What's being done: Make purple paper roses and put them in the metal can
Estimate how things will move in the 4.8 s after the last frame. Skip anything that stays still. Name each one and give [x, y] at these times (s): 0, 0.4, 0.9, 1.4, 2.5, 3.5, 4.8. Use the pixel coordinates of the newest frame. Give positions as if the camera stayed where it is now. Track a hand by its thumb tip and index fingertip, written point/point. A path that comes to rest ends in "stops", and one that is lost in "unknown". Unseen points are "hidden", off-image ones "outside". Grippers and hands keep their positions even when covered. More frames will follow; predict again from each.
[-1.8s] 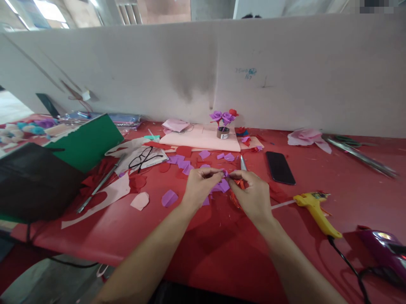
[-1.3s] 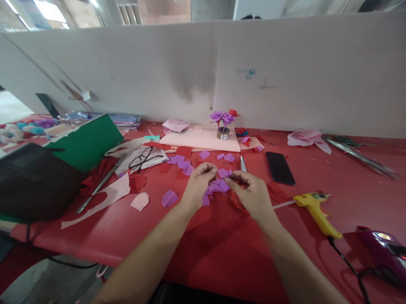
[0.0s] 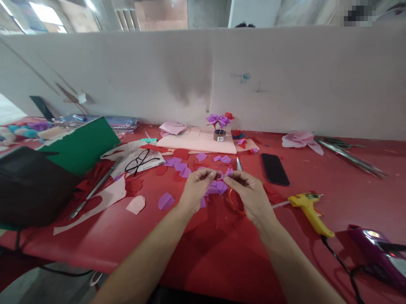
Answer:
left hand: [219, 173]/[220, 176] [226, 177]/[220, 179] [224, 178]/[223, 178] [224, 179]/[223, 176] [223, 178]/[222, 179] [224, 179]/[224, 183] [222, 180]/[220, 177]
right hand: [225, 179]/[227, 176] [225, 179]/[225, 176] [234, 174]/[232, 174] [232, 176]/[230, 176] stops

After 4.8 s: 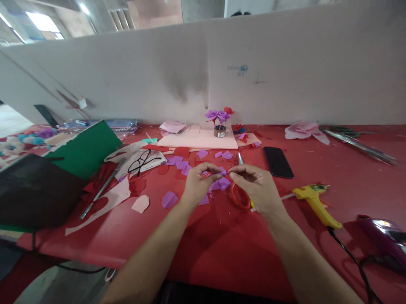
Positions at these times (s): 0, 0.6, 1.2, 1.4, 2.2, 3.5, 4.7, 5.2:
left hand: [223, 176]/[220, 173] [225, 176]/[222, 173] [226, 177]/[223, 174] [226, 177]/[225, 176] [226, 177]/[223, 174] [228, 181]/[227, 176] [217, 168]/[220, 166] [218, 170]/[217, 176]
right hand: [231, 175]/[229, 173] [232, 174]/[230, 172] [233, 175]/[230, 174] [233, 175]/[230, 173] [229, 175]/[229, 174] [221, 183]/[222, 188] [221, 179]/[215, 177] [222, 178]/[218, 177]

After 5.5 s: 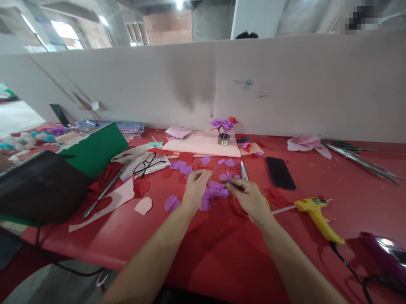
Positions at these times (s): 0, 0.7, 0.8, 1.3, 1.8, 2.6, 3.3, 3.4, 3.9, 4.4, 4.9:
purple paper rosebud on a stem: [228, 176] [236, 171] [241, 170] [246, 166] [247, 167] [229, 177] [204, 161] [200, 157] [194, 156] [179, 155] [176, 153]
left hand: [212, 171]/[203, 183] [217, 174]/[221, 177] [219, 177]/[223, 182] [239, 203]/[235, 216] [231, 203]/[245, 204] [229, 186]/[230, 179] [207, 168]/[204, 169] [203, 166]/[201, 169] [196, 162]/[195, 167] [186, 161]/[185, 163] [187, 159]/[185, 162]
right hand: [225, 185]/[221, 181] [229, 181]/[228, 178] [233, 178]/[233, 173] [240, 176]/[242, 172] [241, 174]/[243, 172] [228, 182]/[228, 180] [234, 183]/[229, 183] [232, 184]/[228, 181] [217, 176]/[216, 175] [232, 163]/[228, 162] [227, 164]/[222, 163]

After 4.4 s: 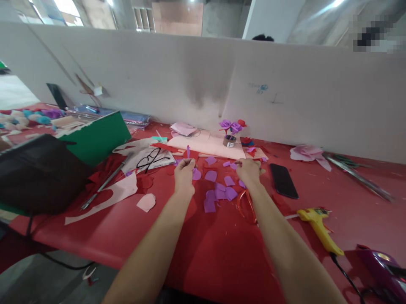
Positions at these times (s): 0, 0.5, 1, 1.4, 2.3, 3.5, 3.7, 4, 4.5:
purple paper rosebud on a stem: [188, 153] [185, 151] [209, 161] [226, 172] [241, 183] [245, 184] [245, 184] [242, 183] [241, 184]
purple paper petal: hidden [227, 163] [233, 168] [235, 182] [240, 179] [238, 182] [237, 183] [231, 187] [231, 188]
left hand: [195, 160]/[193, 162] [196, 159]/[194, 161] [218, 173]/[216, 169] [236, 187]/[232, 185] [245, 187]/[240, 188] [246, 190]/[240, 190] [245, 190]/[240, 189] [242, 190]/[237, 188] [241, 192]/[235, 189]
right hand: [238, 166]/[234, 165] [233, 166]/[228, 165] [232, 173]/[233, 172] [237, 189]/[238, 176] [248, 186]/[248, 184] [248, 191]/[249, 190] stops

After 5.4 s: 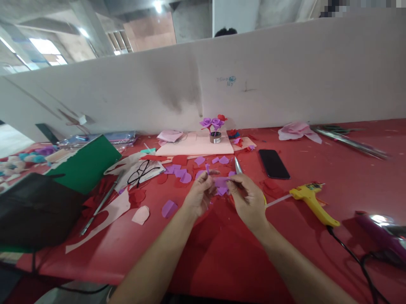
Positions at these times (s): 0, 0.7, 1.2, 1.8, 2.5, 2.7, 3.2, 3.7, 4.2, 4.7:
yellow hot glue gun: [312, 200] [312, 200] [308, 196] [289, 186] [272, 205] [275, 210] [274, 209] [264, 214] [247, 213] [228, 225]
purple paper rosebud on a stem: [207, 170] [204, 174] [203, 168] [215, 177] [212, 176] [200, 169] [204, 173] [208, 195] [198, 188] [204, 191]
purple paper petal: [220, 182] [217, 187] [217, 187] hidden hidden hidden hidden hidden [208, 203] [210, 208]
left hand: [213, 176]/[215, 175] [214, 186]/[213, 186] [201, 176]/[206, 175] [211, 188]/[209, 186] [207, 183]/[206, 183] [200, 176]/[200, 174] [200, 185]/[200, 186] [201, 205]/[200, 202] stops
right hand: [229, 182]/[226, 183] [265, 182]/[261, 178] [307, 207]/[311, 198] [278, 189]/[278, 187] [261, 209]/[259, 207] [262, 214]/[260, 213] [263, 219]/[268, 231] [256, 221]/[256, 227] [238, 221]/[247, 232] [225, 231]/[229, 234]

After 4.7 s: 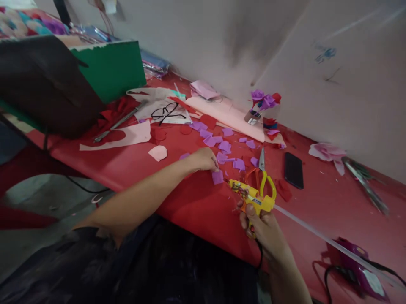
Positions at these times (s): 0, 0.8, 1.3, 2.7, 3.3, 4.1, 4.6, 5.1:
yellow hot glue gun: [252, 198] [242, 197] [243, 197] [246, 195] [248, 195] [293, 199] [320, 201] [342, 209]
purple paper rosebud on a stem: [228, 160] [230, 161] [230, 162] [230, 162] [230, 162] [226, 158] [257, 151] [257, 153]
purple paper petal: [218, 177] [218, 177] [218, 177] [217, 177] [217, 177] [221, 170] [246, 166] [251, 170]
left hand: [217, 171]/[218, 171] [217, 172]/[218, 171] [216, 175]/[217, 171] [215, 175]/[217, 171] [215, 174]/[217, 171] [220, 166]/[220, 166] [249, 161]/[249, 152] [251, 163]/[251, 155]
right hand: [245, 202]/[238, 205] [236, 200]/[234, 214] [237, 201]/[236, 216] [240, 199]/[239, 212] [242, 200]/[241, 211] unknown

